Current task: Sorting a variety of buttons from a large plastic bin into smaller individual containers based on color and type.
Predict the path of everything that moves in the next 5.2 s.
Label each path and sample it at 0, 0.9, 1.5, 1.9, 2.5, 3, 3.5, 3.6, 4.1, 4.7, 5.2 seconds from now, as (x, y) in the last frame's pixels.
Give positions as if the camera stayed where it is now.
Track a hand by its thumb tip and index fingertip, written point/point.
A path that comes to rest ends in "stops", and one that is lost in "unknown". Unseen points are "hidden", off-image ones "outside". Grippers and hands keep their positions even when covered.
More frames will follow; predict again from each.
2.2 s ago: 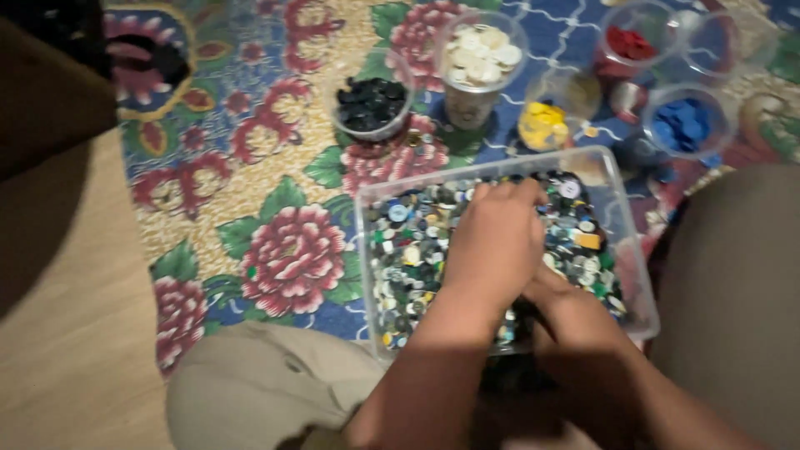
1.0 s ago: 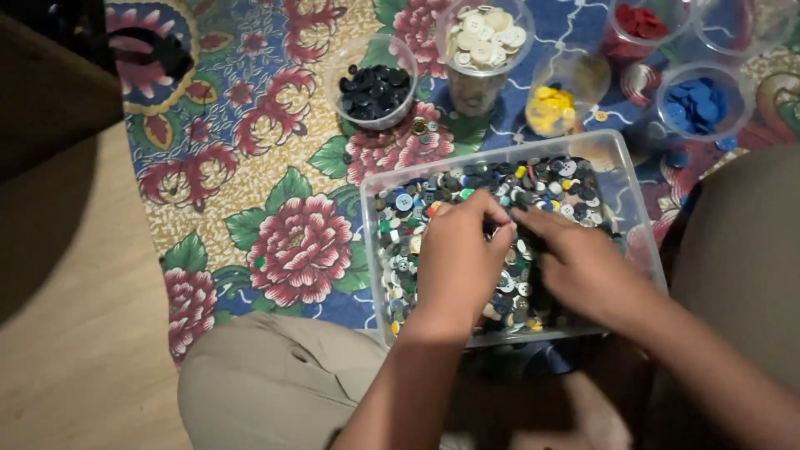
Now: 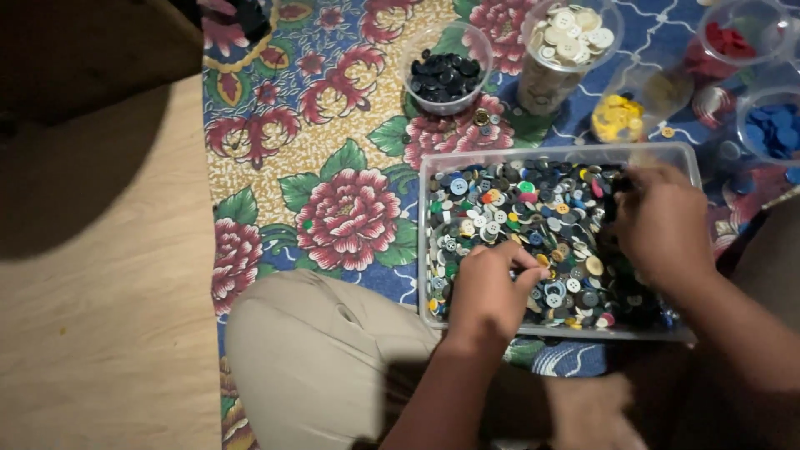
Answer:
left hand: (541, 274)/(532, 274) (541, 273)/(541, 273) (573, 218)/(579, 213) (603, 201)/(591, 183) (559, 204)/(553, 183) (561, 274)/(552, 294) (565, 255)/(557, 259) (568, 259)/(556, 276) (554, 301)/(552, 298) (522, 291)/(523, 278) (539, 253)/(548, 251)
right hand: (629, 200)/(632, 173) (617, 198)/(609, 207) (670, 105)/(659, 118) (681, 181)/(656, 175) outside/(793, 85) (630, 289)/(578, 264) (660, 288)/(604, 248) (672, 297)/(610, 272) (648, 273)/(599, 257) (578, 231)/(579, 223) (656, 243)/(630, 230)

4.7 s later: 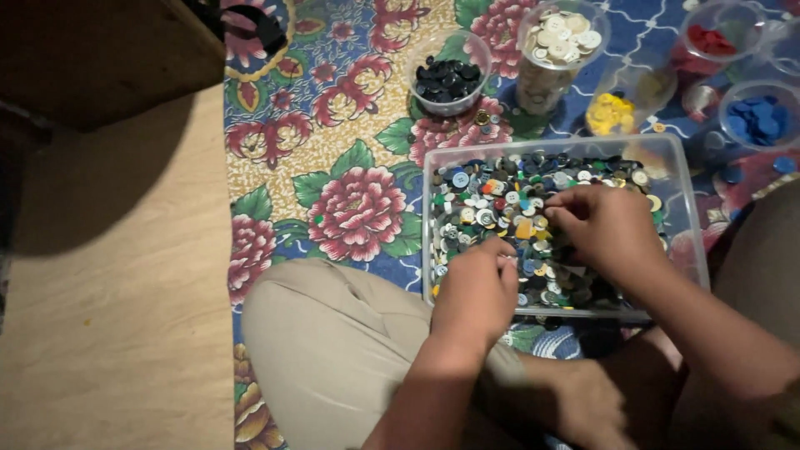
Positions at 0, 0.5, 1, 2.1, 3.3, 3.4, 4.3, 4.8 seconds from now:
left hand: (506, 269)/(507, 257) (522, 236)/(531, 235) (534, 230)/(541, 220) (626, 167)/(622, 167) (574, 238)/(572, 199) (561, 258)/(560, 218) (593, 249)/(588, 225) (441, 254)/(449, 234)
right hand: (558, 215)/(558, 209) (628, 223)/(605, 214) (590, 261)/(588, 240) (681, 195)/(643, 207) (755, 102)/(733, 88) (651, 189)/(623, 190) (594, 294)/(585, 281) (591, 283)/(552, 256)

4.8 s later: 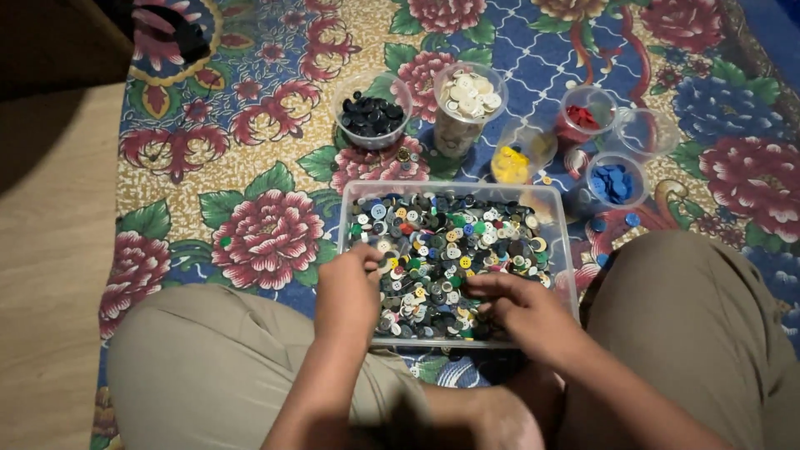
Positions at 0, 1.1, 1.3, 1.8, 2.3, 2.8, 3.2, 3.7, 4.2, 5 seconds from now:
small yellow button: (465, 262) (446, 274) (502, 275) (516, 279) (501, 295) (518, 223) hidden hidden hidden hidden
left hand: (370, 278)/(379, 259) (424, 280)/(415, 262) (418, 308)/(434, 278) (450, 272)/(460, 252) (439, 272)/(445, 263) (454, 272)/(440, 236) (443, 287)/(437, 256) (430, 295)/(431, 298) (440, 260)/(440, 235) (444, 271)/(449, 258)
right hand: (502, 309)/(470, 284) (450, 265)/(445, 258) (508, 268)/(497, 259) (527, 269)/(505, 255) (515, 282)/(491, 273) (542, 207)/(523, 199) (552, 199)/(521, 191) (472, 316)/(453, 308) (520, 229)/(528, 208) (532, 259)/(518, 252)

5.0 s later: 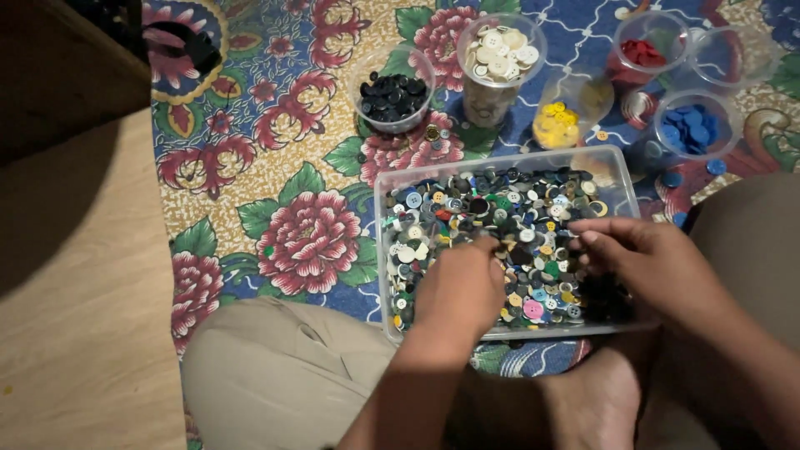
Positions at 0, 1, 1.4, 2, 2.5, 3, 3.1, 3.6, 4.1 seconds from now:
dark red button: hidden hidden hidden (519, 254) (578, 213) (607, 168) hidden hidden hidden
left hand: (487, 266)/(492, 248) (487, 252)/(497, 240) (494, 271)/(501, 269) (507, 253)/(515, 245) (486, 254)/(463, 229) (493, 259)/(475, 234) (494, 258)/(477, 233) (502, 275)/(487, 241) (488, 309)/(495, 287)
right hand: (593, 240)/(574, 231) (586, 227)/(574, 213) (598, 221)/(582, 207) (535, 260)/(518, 256) (601, 226)/(574, 205) (630, 182)/(606, 162) (667, 140)/(642, 126) (626, 218)/(604, 185) (641, 263)/(604, 240)

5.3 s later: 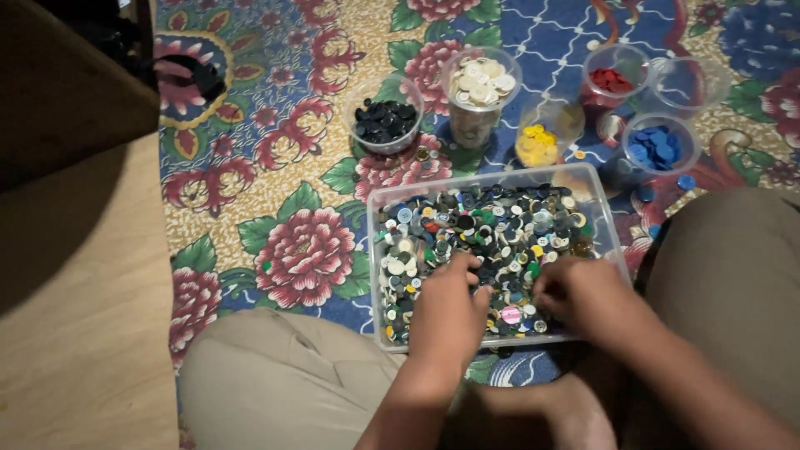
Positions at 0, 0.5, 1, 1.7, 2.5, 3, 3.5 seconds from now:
left hand: (481, 295)/(476, 267) (521, 308)/(517, 306) (461, 283)/(469, 280) (466, 300)/(472, 293) (470, 318)/(473, 311) (467, 318)/(474, 309) (507, 235)/(516, 222)
right hand: (548, 306)/(545, 300) (583, 257)/(568, 245) (581, 289)/(571, 288) (499, 225)/(510, 221) (536, 264)/(540, 265) (532, 258)/(540, 260) (530, 248)/(531, 234)

